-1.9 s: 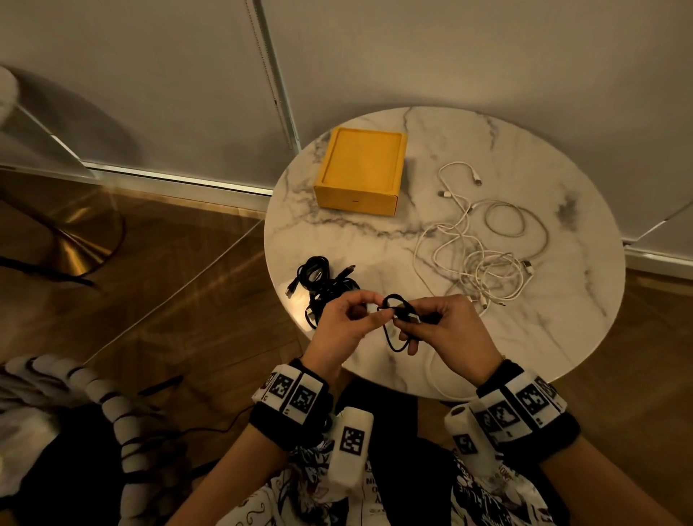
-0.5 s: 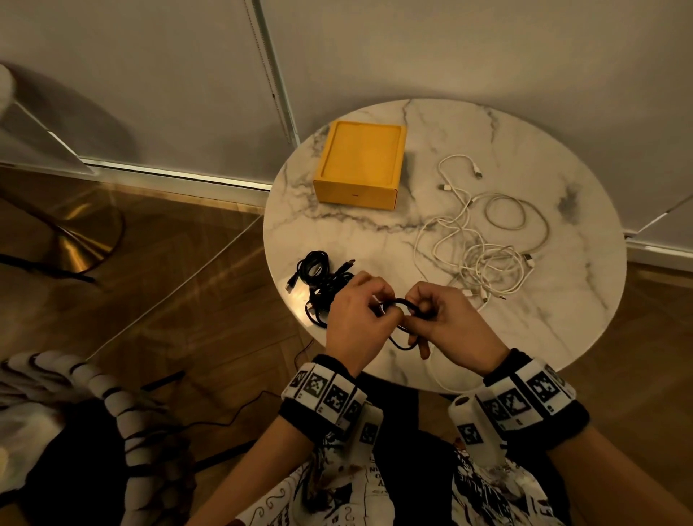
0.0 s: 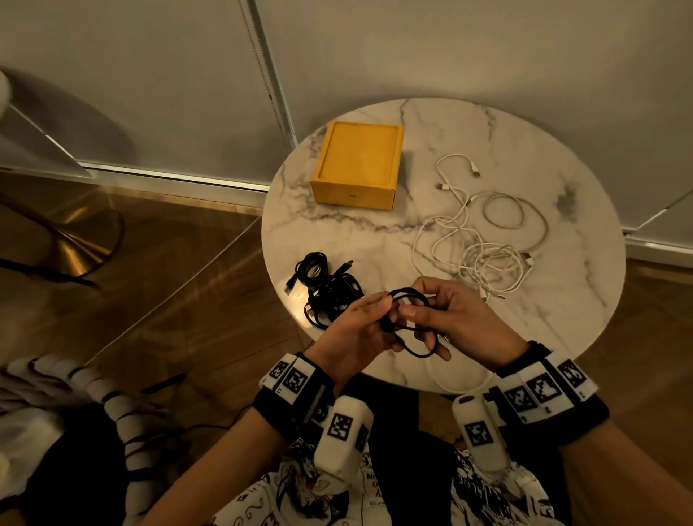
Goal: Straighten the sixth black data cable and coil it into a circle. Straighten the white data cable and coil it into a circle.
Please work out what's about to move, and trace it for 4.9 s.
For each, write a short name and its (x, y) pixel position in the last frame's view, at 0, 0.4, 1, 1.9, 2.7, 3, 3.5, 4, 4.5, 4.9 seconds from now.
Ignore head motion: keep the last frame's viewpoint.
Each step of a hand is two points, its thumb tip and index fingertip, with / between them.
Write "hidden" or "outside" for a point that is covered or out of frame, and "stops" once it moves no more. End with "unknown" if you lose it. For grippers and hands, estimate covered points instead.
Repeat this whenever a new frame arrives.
black data cable: (409, 320) (407, 322) (409, 327) (333, 299) (339, 304) stops
white data cable: (453, 374) (453, 374) (453, 374) (453, 374) (453, 374) (466, 311) (485, 313) (516, 285) (576, 163) outside
left hand: (401, 297)/(402, 312) (389, 316)/(398, 312) (394, 318)/(388, 316) (327, 260)/(332, 268) (312, 255)/(309, 241) (356, 267)/(366, 268) (424, 344)/(439, 345) (481, 292)/(490, 294) (530, 141)/(543, 148) (607, 19)/(647, 15)
right hand: (401, 308)/(405, 310) (397, 308)/(405, 311) (399, 304)/(408, 319) (383, 279)/(371, 274) (461, 314)/(455, 320) (477, 345)/(477, 340) (497, 334)/(498, 333) (500, 315)/(500, 313) (528, 338)/(523, 332) (575, 97)/(561, 111)

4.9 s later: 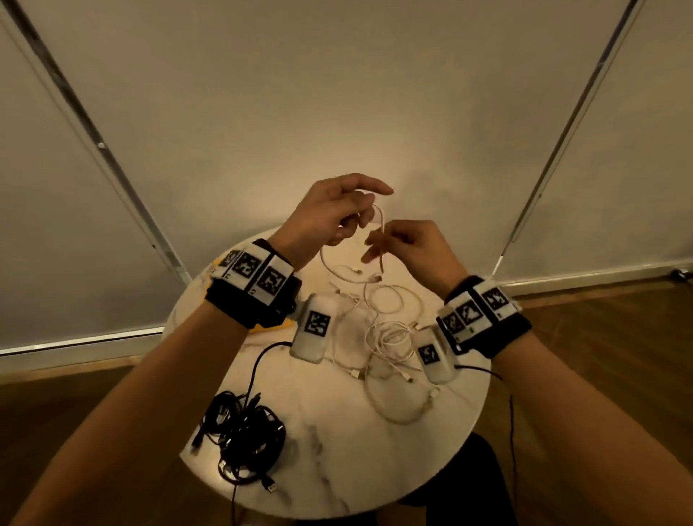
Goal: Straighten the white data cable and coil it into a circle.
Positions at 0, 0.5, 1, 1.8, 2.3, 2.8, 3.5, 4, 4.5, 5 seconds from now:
white data cable: (379, 244) (347, 74) (251, 256) (279, 240) (259, 313) (257, 342) (184, 447) (236, 422) (247, 445) (222, 469)
left hand: (366, 197)/(386, 193) (295, 187)/(303, 217) (154, 113)/(184, 105) (186, 248)/(194, 280) (72, 263)/(99, 257) (209, 306)/(236, 315) (291, 363)/(333, 344) (271, 372)/(279, 348) (305, 408)/(321, 423) (300, 413)/(334, 433)
right hand: (374, 235)/(372, 242) (372, 78)/(368, 104) (329, 320)/(342, 346) (393, 267)/(398, 276) (409, 297)/(412, 307) (411, 293)/(415, 283) (328, 370)/(332, 401) (307, 464)/(294, 446) (313, 432)/(310, 431) (320, 407)/(310, 408)

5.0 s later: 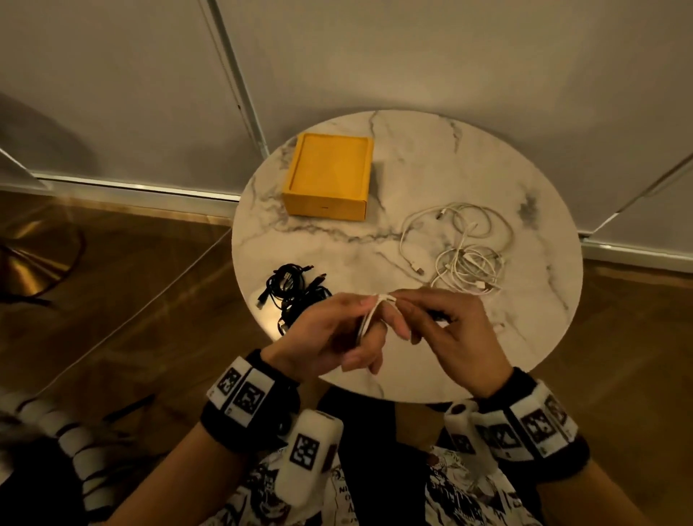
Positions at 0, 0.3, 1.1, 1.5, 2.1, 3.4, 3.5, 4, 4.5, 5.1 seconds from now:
white data cable: (374, 316) (372, 271) (420, 337) (360, 312) (353, 290) (356, 317) (357, 319) (354, 347) (366, 328) (378, 321)
left hand: (386, 298)/(416, 328) (373, 257)/(399, 231) (412, 351)/(421, 393) (362, 287)/(406, 304) (370, 295)/(379, 305) (363, 290)/(358, 313) (368, 290)/(357, 311) (370, 314)/(356, 333) (364, 294)/(357, 314) (378, 285)/(373, 307)
right hand: (400, 301)/(388, 298) (375, 329)/(366, 340) (410, 293)/(408, 283) (379, 316)/(376, 347) (355, 375)/(332, 347) (368, 306)/(354, 302) (373, 306)/(358, 300) (380, 342)/(372, 340) (380, 329)/(371, 320) (362, 344)/(358, 352)

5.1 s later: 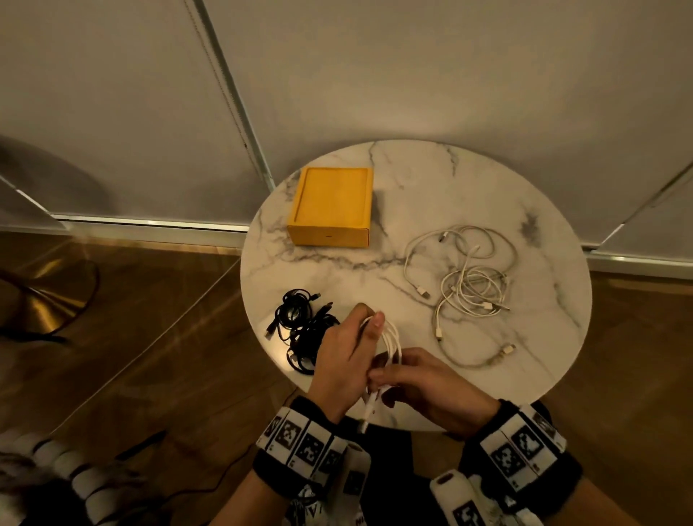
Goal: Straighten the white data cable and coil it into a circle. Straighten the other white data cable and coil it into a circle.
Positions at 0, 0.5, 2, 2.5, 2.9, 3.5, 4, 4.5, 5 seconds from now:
white data cable: (382, 352) (354, 352) (406, 362) stops
white data cable: (427, 254) (427, 254) (427, 254) (430, 251) (434, 228) (455, 233) (387, 269) (448, 287) (402, 283)
left hand: (382, 314)/(378, 337) (345, 310)/(357, 321) (411, 345)/(415, 343) (426, 293)/(410, 293) (431, 221)/(416, 194) (412, 188)/(429, 208) (383, 194)/(408, 195) (454, 265)/(487, 299) (415, 231)/(437, 250)
right hand: (370, 375)/(365, 383) (381, 346)/(373, 348) (465, 387)/(461, 393) (473, 387)/(472, 394) (471, 375)/(469, 380) (441, 242)/(441, 268) (397, 299)/(397, 321) (465, 256)/(447, 266) (403, 335)/(391, 340)

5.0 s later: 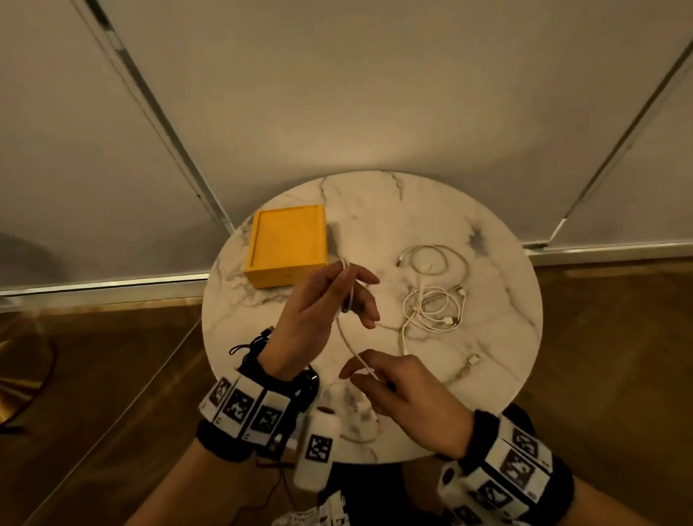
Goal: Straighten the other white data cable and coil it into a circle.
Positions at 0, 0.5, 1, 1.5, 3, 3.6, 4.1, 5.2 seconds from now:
white data cable: (346, 320) (366, 355) (371, 358) (343, 357) (343, 361) (356, 342) (338, 335) (322, 326)
left hand: (348, 270)/(372, 285) (373, 337)/(371, 374) (354, 339)/(358, 367) (326, 328)/(324, 356) (324, 330)/(331, 359) (325, 319)/(340, 330) (308, 314)/(316, 327) (294, 304)/(306, 314)
right hand: (354, 373)/(344, 378) (380, 344)/(368, 315) (369, 345)/(378, 368) (369, 364)/(371, 376) (325, 482)/(337, 497) (393, 391)/(390, 374) (377, 379)/(368, 378) (419, 374)/(422, 401)

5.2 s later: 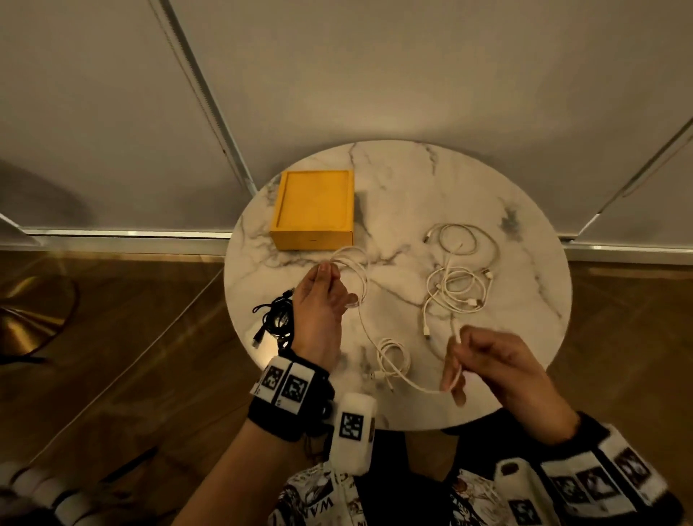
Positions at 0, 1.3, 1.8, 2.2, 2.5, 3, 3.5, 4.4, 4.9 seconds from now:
white data cable: (356, 289) (384, 309) (387, 321) (401, 328) (399, 322) (415, 315) (421, 319) (412, 332) (409, 344)
left hand: (324, 265)/(338, 276) (349, 283)/(383, 296) (361, 291)/(381, 314) (372, 299)/(382, 328) (374, 285)/(383, 318) (400, 296)/(406, 280) (407, 307)/(403, 297) (399, 314)/(395, 295) (381, 293)/(382, 322)
right hand: (456, 346)/(452, 373) (445, 317)/(442, 308) (424, 333)/(418, 336) (438, 294)/(429, 306) (411, 335)/(399, 351) (417, 310)/(418, 346) (426, 305)/(427, 339) (411, 319)/(424, 356) (416, 324)/(439, 366)

